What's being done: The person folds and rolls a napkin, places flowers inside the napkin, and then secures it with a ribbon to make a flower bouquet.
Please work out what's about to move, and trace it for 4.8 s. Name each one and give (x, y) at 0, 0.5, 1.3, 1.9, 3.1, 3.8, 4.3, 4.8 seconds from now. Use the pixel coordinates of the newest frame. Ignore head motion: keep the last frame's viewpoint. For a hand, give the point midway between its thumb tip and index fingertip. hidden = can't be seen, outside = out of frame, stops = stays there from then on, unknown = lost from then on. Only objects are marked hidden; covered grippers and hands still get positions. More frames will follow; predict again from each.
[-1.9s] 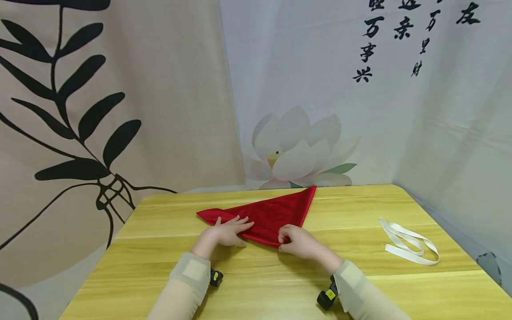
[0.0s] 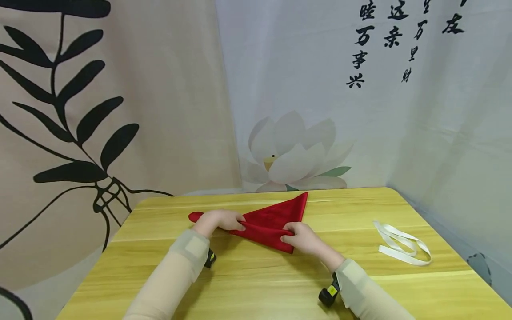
left hand: (241, 227) (242, 220) (243, 223) (252, 221) (229, 224) (258, 235) unknown
right hand: (278, 237) (280, 235) (284, 234) (277, 234) (273, 242) (273, 241) (278, 248) (279, 246)

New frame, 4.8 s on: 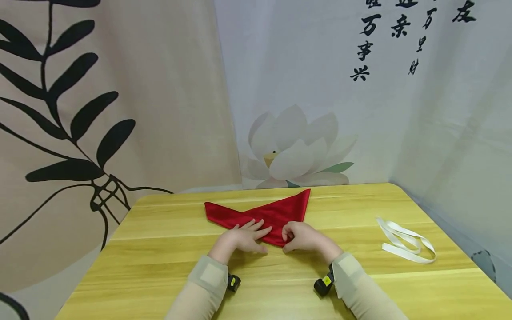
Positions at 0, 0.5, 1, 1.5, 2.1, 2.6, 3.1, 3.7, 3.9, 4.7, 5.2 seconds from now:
right hand: (281, 245) (280, 240) (281, 240) (278, 239) (280, 236) (280, 237) (285, 241) (285, 230) stops

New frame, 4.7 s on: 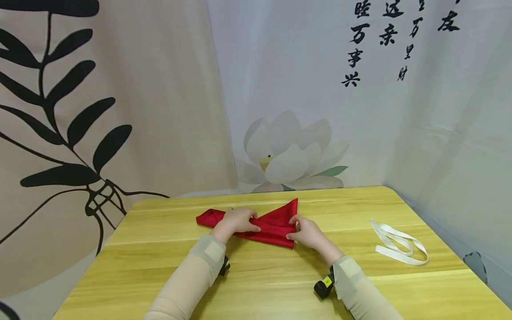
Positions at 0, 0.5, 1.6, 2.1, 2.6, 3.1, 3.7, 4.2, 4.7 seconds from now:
right hand: (283, 230) (280, 233) (280, 234) (279, 233) (281, 232) (281, 234) (283, 243) (283, 241) (285, 236)

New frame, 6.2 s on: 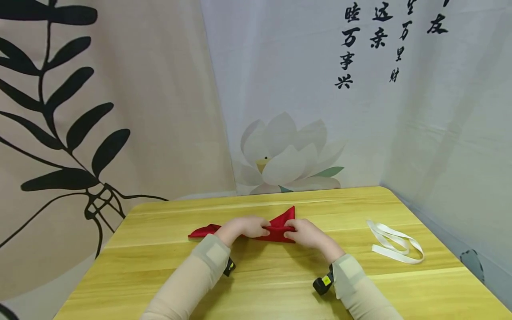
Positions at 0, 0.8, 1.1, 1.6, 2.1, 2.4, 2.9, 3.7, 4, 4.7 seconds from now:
red cloth napkin: (256, 230) (253, 227) (252, 226) (253, 225) (253, 224) (254, 224) (249, 222) stops
left hand: (266, 233) (265, 226) (265, 225) (267, 224) (268, 223) (269, 222) (276, 223) unknown
right hand: (279, 233) (283, 226) (285, 225) (285, 225) (282, 230) (282, 229) (277, 229) (277, 236) stops

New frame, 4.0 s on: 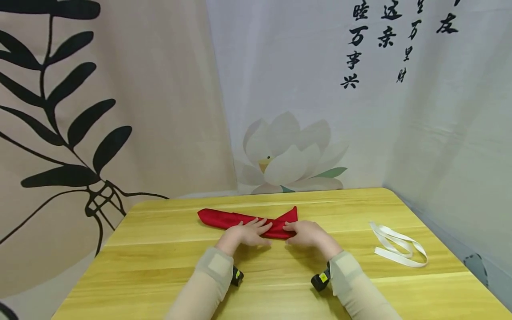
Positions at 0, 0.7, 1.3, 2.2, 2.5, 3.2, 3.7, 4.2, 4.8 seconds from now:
red cloth napkin: (251, 222) (251, 222) (249, 221) (246, 225) (246, 225) (246, 227) (246, 229) (247, 235) (248, 236)

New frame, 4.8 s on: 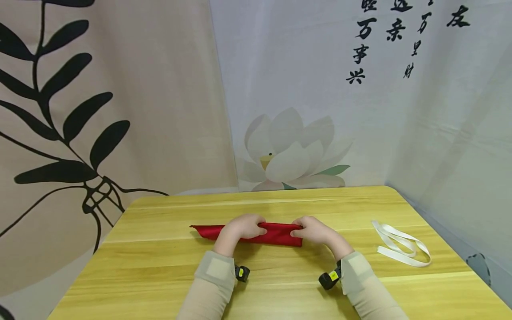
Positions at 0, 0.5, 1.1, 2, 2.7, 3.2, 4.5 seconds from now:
left hand: (262, 227) (261, 223) (276, 230) (255, 241) (237, 238) stops
right hand: (287, 234) (287, 227) (289, 223) (284, 238) (284, 245) (285, 251) (275, 276)

